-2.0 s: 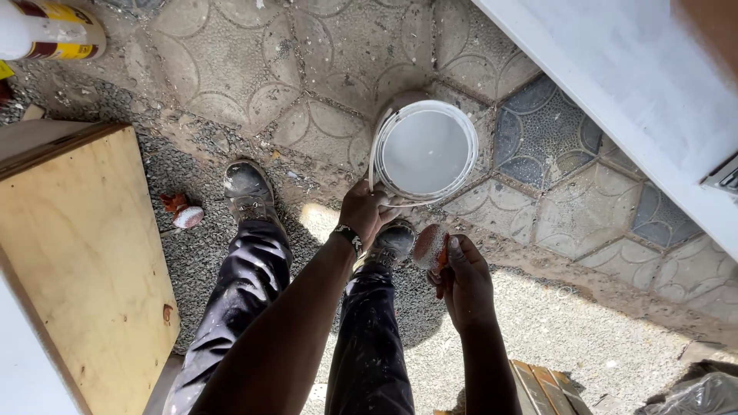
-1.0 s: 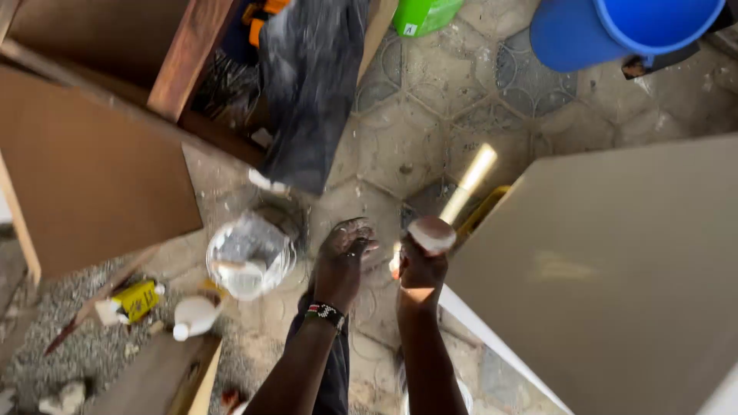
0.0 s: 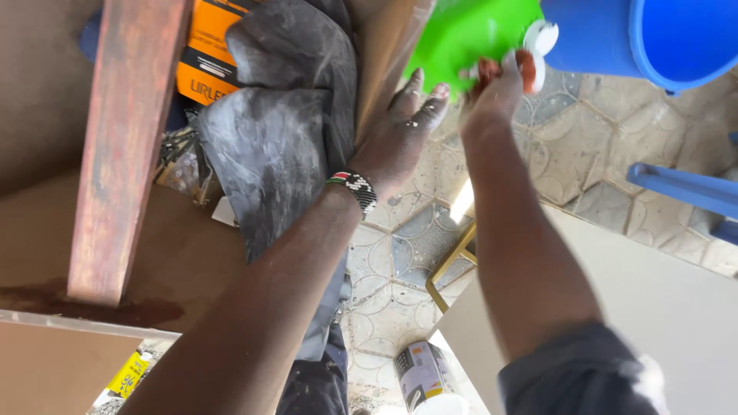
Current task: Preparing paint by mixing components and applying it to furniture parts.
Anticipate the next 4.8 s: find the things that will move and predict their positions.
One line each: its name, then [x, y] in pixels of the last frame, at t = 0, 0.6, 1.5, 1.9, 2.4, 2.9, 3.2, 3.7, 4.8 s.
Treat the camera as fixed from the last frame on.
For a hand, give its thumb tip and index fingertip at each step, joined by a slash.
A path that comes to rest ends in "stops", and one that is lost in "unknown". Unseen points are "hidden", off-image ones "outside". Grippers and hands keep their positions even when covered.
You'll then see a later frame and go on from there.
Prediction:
paint-stained red cloth pad: [524, 71] [414, 308] outside outside outside outside outside outside outside
green plastic jerrycan: [467, 40] [391, 298] outside outside outside outside outside outside outside
white screw cap: [542, 37] hidden hidden hidden outside outside outside outside outside
left hand: [447, 98]/[419, 76] [384, 296]/[393, 291] outside outside outside outside outside outside outside
right hand: [513, 56]/[498, 63] [403, 326]/[405, 320] outside outside outside outside outside outside outside

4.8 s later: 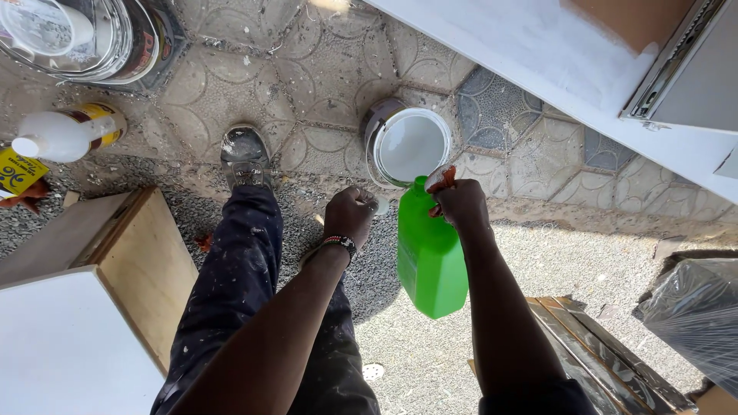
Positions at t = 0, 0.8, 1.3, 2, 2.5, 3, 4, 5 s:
paint-stained red cloth pad: [441, 182] [436, 178] [436, 181] [385, 182] [270, 71] [248, 29] [272, 65] [202, 89]
green plastic jerrycan: [431, 251] [435, 258] [435, 262] [360, 211] [236, 49] [226, 40] [225, 46] [165, 40]
white screw cap: [379, 205] [372, 204] [370, 206] [339, 157] [211, 47] [193, 16] hidden [133, 32]
left hand: [375, 204]/[371, 202] [366, 203]/[365, 201] [366, 206]/[363, 203] [333, 155]/[331, 156] [205, 47]/[201, 31] [194, 11]/[198, 16] [224, 37]/outside [146, 43]/[114, 27]
right hand: [433, 198]/[434, 199] [434, 195]/[439, 197] [431, 198]/[434, 202] [364, 194]/[370, 200] [229, 76]/[241, 95] [203, 40]/[228, 65] [243, 76]/[239, 78] [169, 100]/[166, 101]

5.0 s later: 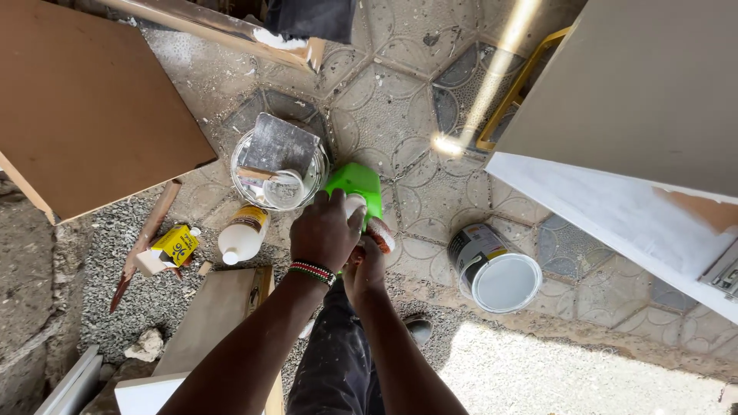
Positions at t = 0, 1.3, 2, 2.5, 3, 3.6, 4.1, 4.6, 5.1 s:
open can of white paint: [497, 271] [497, 271] [496, 268] [517, 296] [586, 403] outside outside outside outside
paint-stained red cloth pad: [378, 237] [526, 337] [523, 360] [519, 375] outside outside outside outside outside
green plastic jerrycan: [354, 194] [354, 227] stops
white screw cap: [355, 206] [371, 220] stops
left hand: [358, 211]/[340, 199] [446, 298]/[435, 274] [470, 300]/[466, 281] [485, 313]/[483, 293] [557, 411]/[565, 393] outside outside outside outside
right hand: [351, 241]/[352, 244] [502, 332]/[505, 337] [516, 372]/[513, 362] [514, 395]/[513, 380] outside outside outside outside outside

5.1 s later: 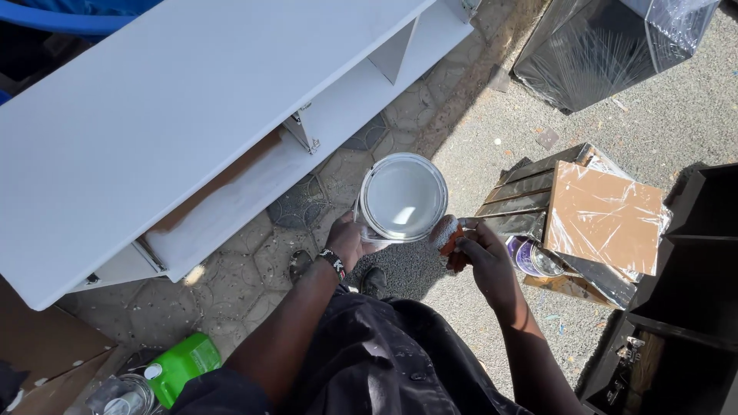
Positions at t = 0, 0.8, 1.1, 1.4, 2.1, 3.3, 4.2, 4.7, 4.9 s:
open can of white paint: [402, 197] [408, 214] [406, 206] [404, 216] [398, 218] [445, 125] outside outside outside
paint-stained red cloth pad: [449, 237] [444, 249] [443, 253] [436, 255] [438, 254] [486, 164] outside outside outside
left hand: [363, 229]/[367, 213] [359, 241]/[363, 223] [363, 234]/[367, 217] [359, 237]/[365, 221] [359, 245]/[362, 228] [405, 155]/[414, 140] outside outside outside
right hand: [457, 243]/[456, 229] [461, 255]/[447, 243] [459, 259]/[445, 246] [449, 260]/[440, 245] [456, 256]/[441, 249] [483, 157]/[487, 162] outside outside outside

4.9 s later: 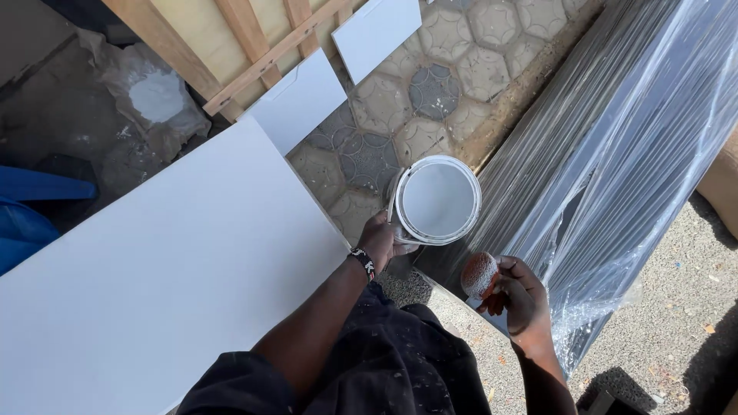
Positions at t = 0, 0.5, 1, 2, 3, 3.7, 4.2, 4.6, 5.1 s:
open can of white paint: [437, 201] [420, 136] [377, 83] [382, 109] [350, 146] stops
paint-stained red cloth pad: [482, 280] [475, 173] [484, 28] [438, 7] [359, 152] [350, 155] [349, 154] [354, 147] [353, 147]
left hand: [398, 227]/[404, 210] [397, 175]/[398, 157] [387, 128]/[377, 116] [425, 121]/[411, 121] [378, 148]/[371, 156] [378, 157]/[376, 161] [375, 151]/[374, 159] stops
right hand: [505, 279]/[486, 268] [495, 171]/[481, 168] [496, 13]/[476, 27] [441, 7]/[425, 21] [361, 151]/[350, 153] [349, 153]/[342, 157] [349, 153]/[344, 156] [351, 147]/[348, 152] [349, 150]/[350, 149]

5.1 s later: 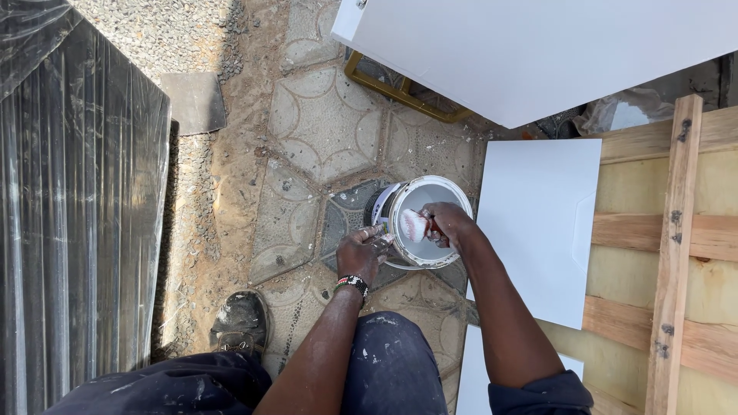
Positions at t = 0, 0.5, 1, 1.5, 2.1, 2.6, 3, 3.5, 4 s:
left hand: [394, 237]/[381, 227] [396, 238]/[383, 229] [394, 239]/[382, 229] [394, 238]/[382, 229] [394, 238]/[382, 229] [393, 240]/[381, 231] [396, 241]/[384, 231] [398, 239]/[386, 230] [373, 223]/[369, 235]

